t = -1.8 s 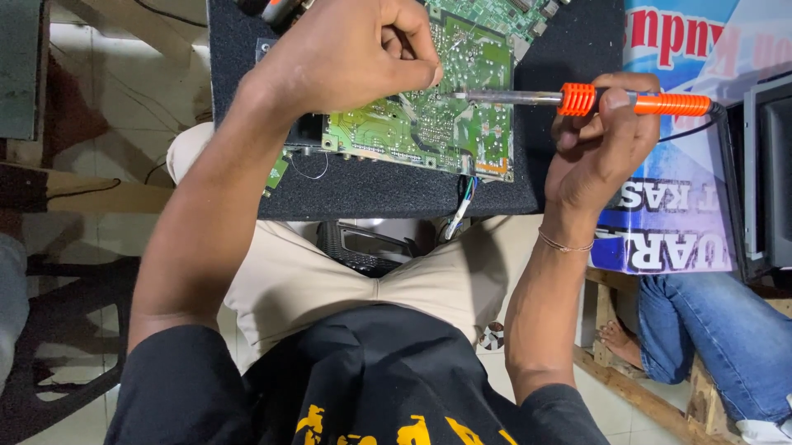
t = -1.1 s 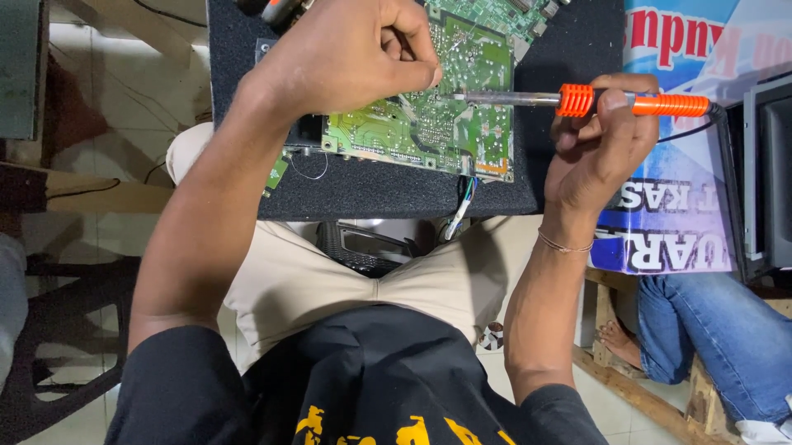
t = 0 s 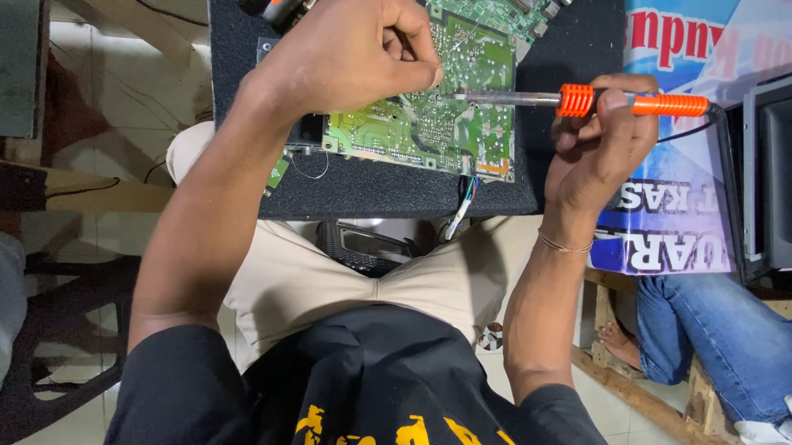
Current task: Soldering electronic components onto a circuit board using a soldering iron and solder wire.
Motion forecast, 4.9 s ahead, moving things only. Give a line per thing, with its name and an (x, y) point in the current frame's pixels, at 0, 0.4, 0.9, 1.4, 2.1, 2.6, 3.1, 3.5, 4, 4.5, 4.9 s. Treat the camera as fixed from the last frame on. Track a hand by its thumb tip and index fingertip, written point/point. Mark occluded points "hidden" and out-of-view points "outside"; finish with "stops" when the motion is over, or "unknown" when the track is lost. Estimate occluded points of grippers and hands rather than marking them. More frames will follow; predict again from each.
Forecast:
orange soldering iron: (575, 101) (573, 101) (582, 98) (605, 86) (604, 89) (599, 89) (585, 95) (565, 105) (560, 105) stops
thin silver solder wire: hidden hidden hidden hidden (445, 35) (441, 32) (444, 28) (447, 44) (444, 49) stops
left hand: (430, 74)/(423, 85) (429, 74)/(423, 84) (430, 73)/(425, 80) (431, 71)/(426, 78) (435, 53)/(426, 63) (429, 44)/(427, 61) (437, 48)/(429, 57) (440, 62)/(432, 65) (435, 67)/(429, 72) (436, 71)/(429, 71) (440, 72)/(432, 73)
right hand: (613, 92)/(597, 97) (611, 92)/(599, 98) (647, 95)/(602, 87) (642, 89)/(622, 82) (633, 87)/(624, 88) (626, 90)/(622, 93) (601, 95)/(610, 91) (565, 103)/(585, 98) (559, 102)/(579, 98) stops

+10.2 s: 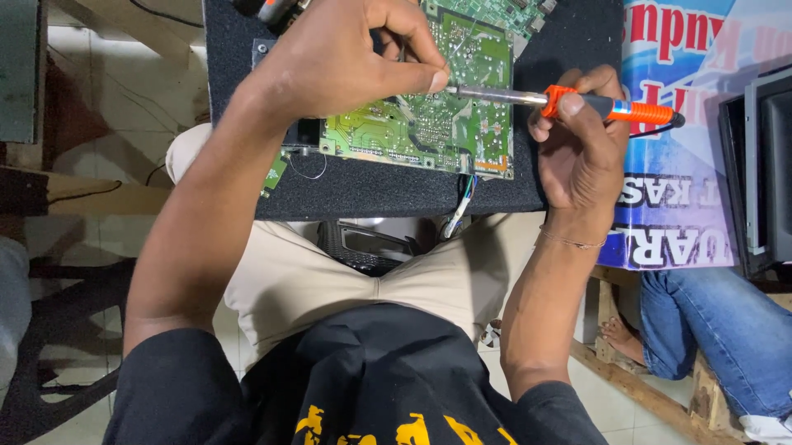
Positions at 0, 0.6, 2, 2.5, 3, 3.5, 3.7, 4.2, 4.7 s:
left hand: (445, 76)/(437, 81) (447, 81)/(443, 84) (442, 82)/(436, 84) (444, 94)/(441, 87) (442, 87)/(436, 87) (444, 76)/(431, 84) (441, 81)/(435, 84) (439, 73)/(435, 74) (441, 70)/(435, 70)

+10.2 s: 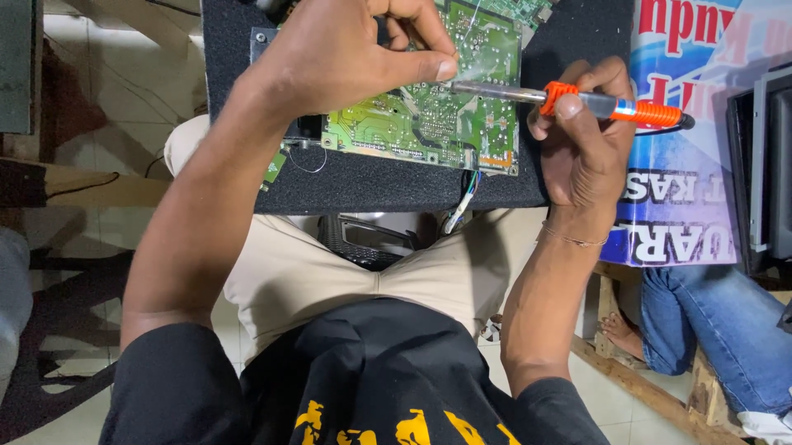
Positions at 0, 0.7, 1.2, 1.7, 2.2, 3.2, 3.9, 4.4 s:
thin silver solder wire: (470, 31) (469, 34) (470, 36) (471, 40) (471, 38) (472, 37) (469, 24) (462, 13)
left hand: (452, 65)/(443, 62) (451, 66)/(443, 66) (452, 70)/(443, 71) (449, 76)/(446, 77) (451, 75)/(444, 77) (450, 79)/(445, 80) (446, 63)/(447, 61) (451, 46)/(444, 50)
right hand: (560, 97)/(582, 93) (561, 96)/(581, 93) (561, 96)/(580, 94) (566, 94)/(586, 93) (570, 91)/(590, 89) stops

